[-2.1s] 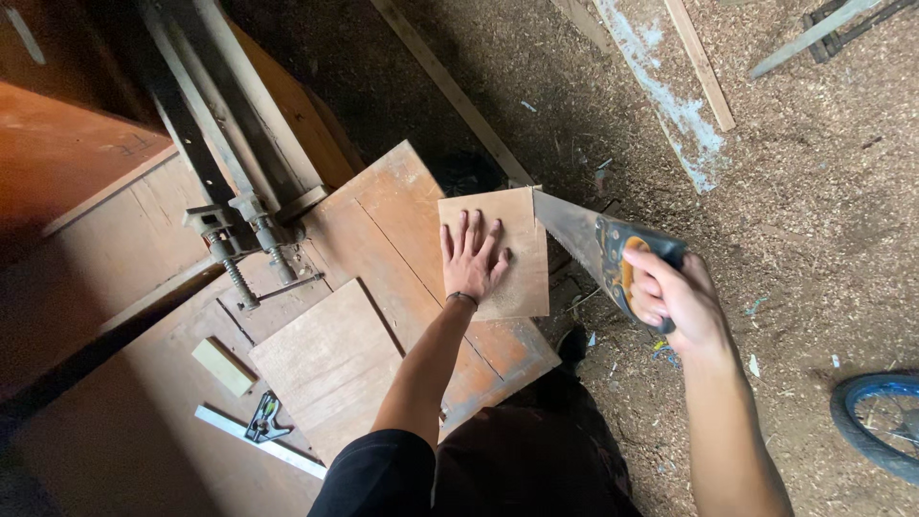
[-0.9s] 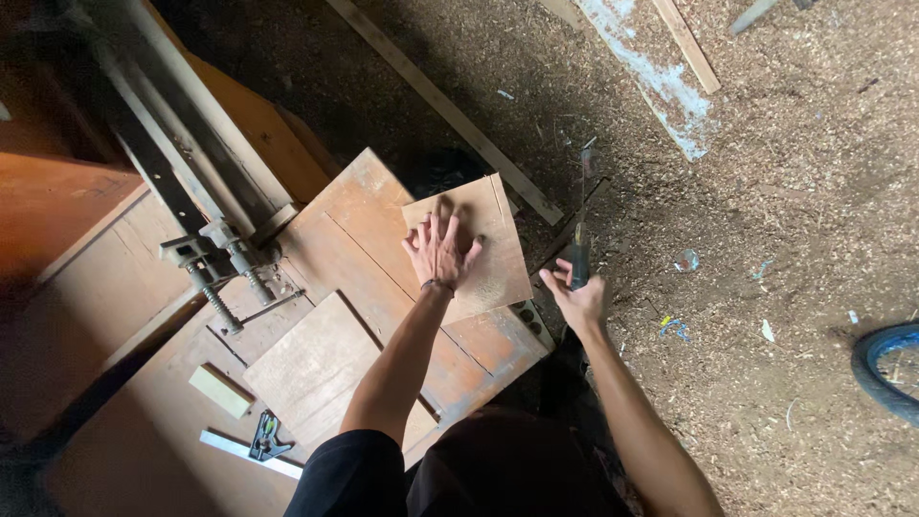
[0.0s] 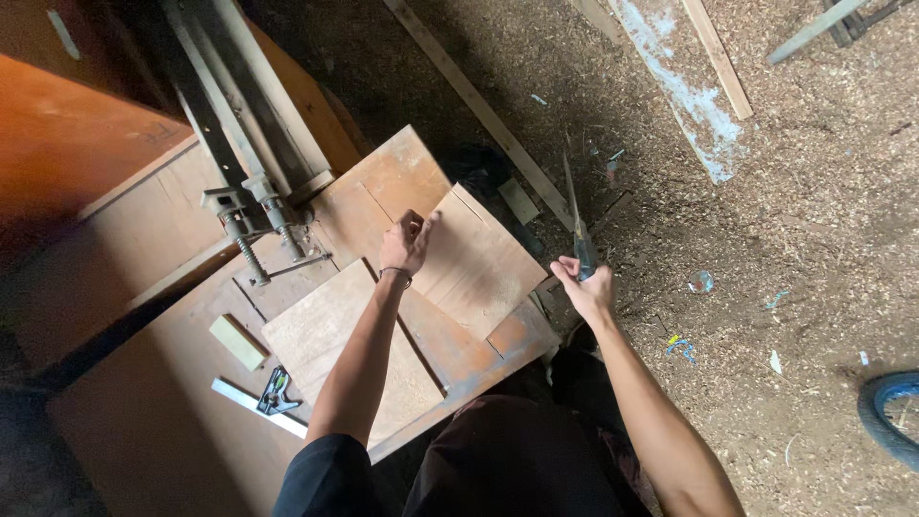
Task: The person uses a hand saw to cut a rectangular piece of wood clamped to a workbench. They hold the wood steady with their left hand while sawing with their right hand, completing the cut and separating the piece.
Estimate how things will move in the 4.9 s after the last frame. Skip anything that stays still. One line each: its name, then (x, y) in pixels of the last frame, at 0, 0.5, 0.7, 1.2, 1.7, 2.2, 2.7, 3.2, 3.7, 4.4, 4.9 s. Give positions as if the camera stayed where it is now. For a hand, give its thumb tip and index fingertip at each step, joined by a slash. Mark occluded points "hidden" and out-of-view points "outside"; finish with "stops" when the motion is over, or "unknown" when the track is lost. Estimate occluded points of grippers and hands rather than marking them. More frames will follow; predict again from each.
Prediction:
hand saw with black and orange handle: (579, 227) (619, 182) (594, 162) (569, 214) (573, 218) (595, 201) (584, 201) (581, 165) (600, 135) (565, 187) (589, 186)
small plywood board with saw cut: (472, 263) (489, 183) (506, 178) (512, 159) (503, 169) (498, 166) (501, 168) (496, 172) (494, 179) (502, 178) (508, 225)
left hand: (436, 218)/(420, 230) (460, 197)/(461, 196) (482, 178)/(478, 190) (478, 165)/(484, 167) (474, 167)/(476, 168) (472, 173)/(475, 174) (472, 182)/(474, 179) (466, 188)/(470, 186) (463, 201)/(466, 201) (467, 205)/(471, 205) (467, 244)/(467, 239)
right hand: (555, 263)/(563, 268) (609, 235)/(616, 250) (583, 258)/(592, 260) (602, 274)/(615, 282) (623, 279)/(637, 288) (634, 266)/(645, 270) (624, 272)/(639, 276) (619, 262)/(636, 269) (621, 247)/(633, 253) (617, 266)/(619, 263) (623, 246)/(632, 250)

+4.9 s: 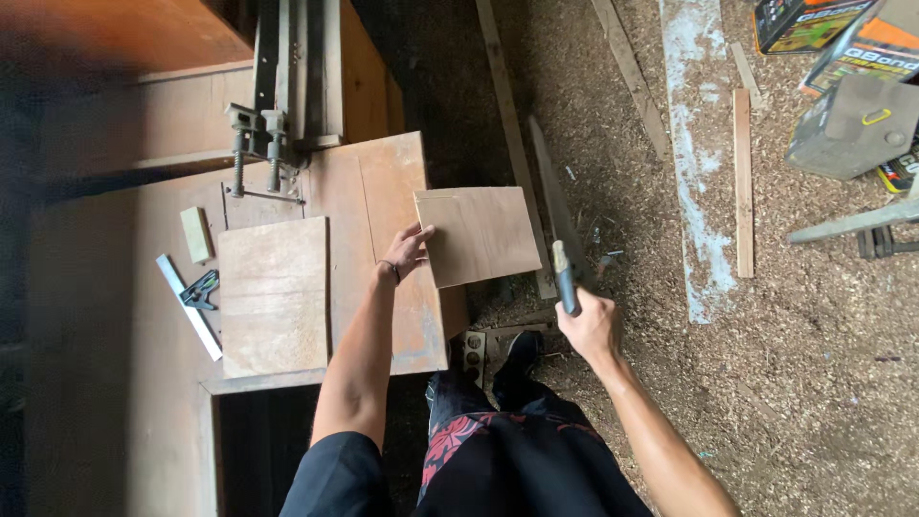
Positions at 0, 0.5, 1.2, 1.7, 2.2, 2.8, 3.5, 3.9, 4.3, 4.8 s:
hand saw with black and orange handle: (560, 233) (552, 238) (519, 241) (481, 249) (472, 169) (453, 195) (456, 242) (455, 256) (443, 209) (443, 191)
small plywood board with saw cut: (477, 236) (435, 284) (423, 246) (408, 239) (414, 236) (414, 233) stops
left hand: (431, 230)/(436, 229) (405, 238)/(404, 238) (411, 192)/(415, 184) (418, 210)/(416, 183) (424, 227)/(417, 196) (428, 224)/(419, 190) stops
right hand: (562, 302)/(568, 310) (550, 294)/(556, 306) (491, 284)/(499, 290) (462, 290)/(471, 293) (452, 223)/(461, 246) (448, 245)/(448, 264) (455, 297)/(452, 321) (452, 315)/(452, 349) (436, 238)/(432, 261) (434, 212)/(432, 233)

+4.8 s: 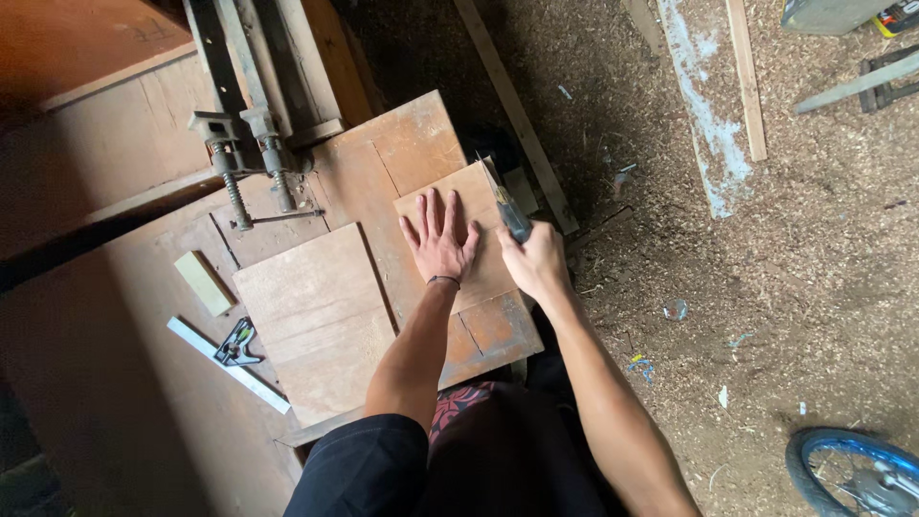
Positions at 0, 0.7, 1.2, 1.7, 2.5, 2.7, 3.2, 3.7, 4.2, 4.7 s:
hand saw with black and orange handle: (505, 205) (542, 256) (538, 248) (520, 218) (537, 255) (503, 199) (506, 190) (563, 249) (538, 222) (534, 209)
right hand: (504, 230)/(510, 252) (564, 309)/(578, 344) (550, 295)/(562, 323) (521, 248)/(529, 276) (545, 293)/(547, 303) (502, 205)/(501, 227) (509, 196)/(513, 222) (586, 299)/(599, 278) (556, 262)/(569, 244) (555, 228)/(567, 220)

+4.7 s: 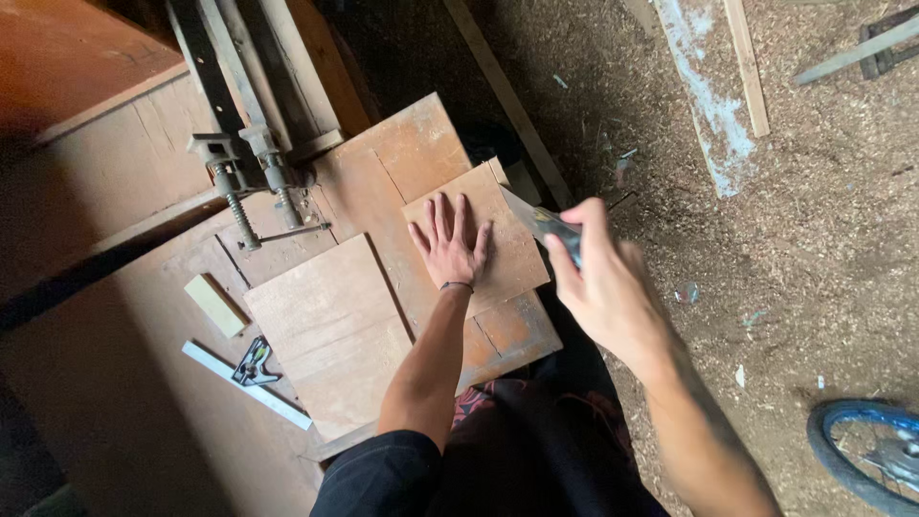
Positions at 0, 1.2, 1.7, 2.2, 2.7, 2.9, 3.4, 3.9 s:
hand saw with black and orange handle: (538, 221) (547, 218) (542, 220) (518, 200) (523, 191) (513, 186) (551, 211) (520, 209)
right hand: (562, 240)/(573, 230) (581, 213)/(596, 203) (574, 218)/(589, 205) (529, 196)/(542, 184) (530, 167)/(543, 155) (517, 162)/(528, 155) (575, 191)/(585, 172) (534, 200)/(544, 196)

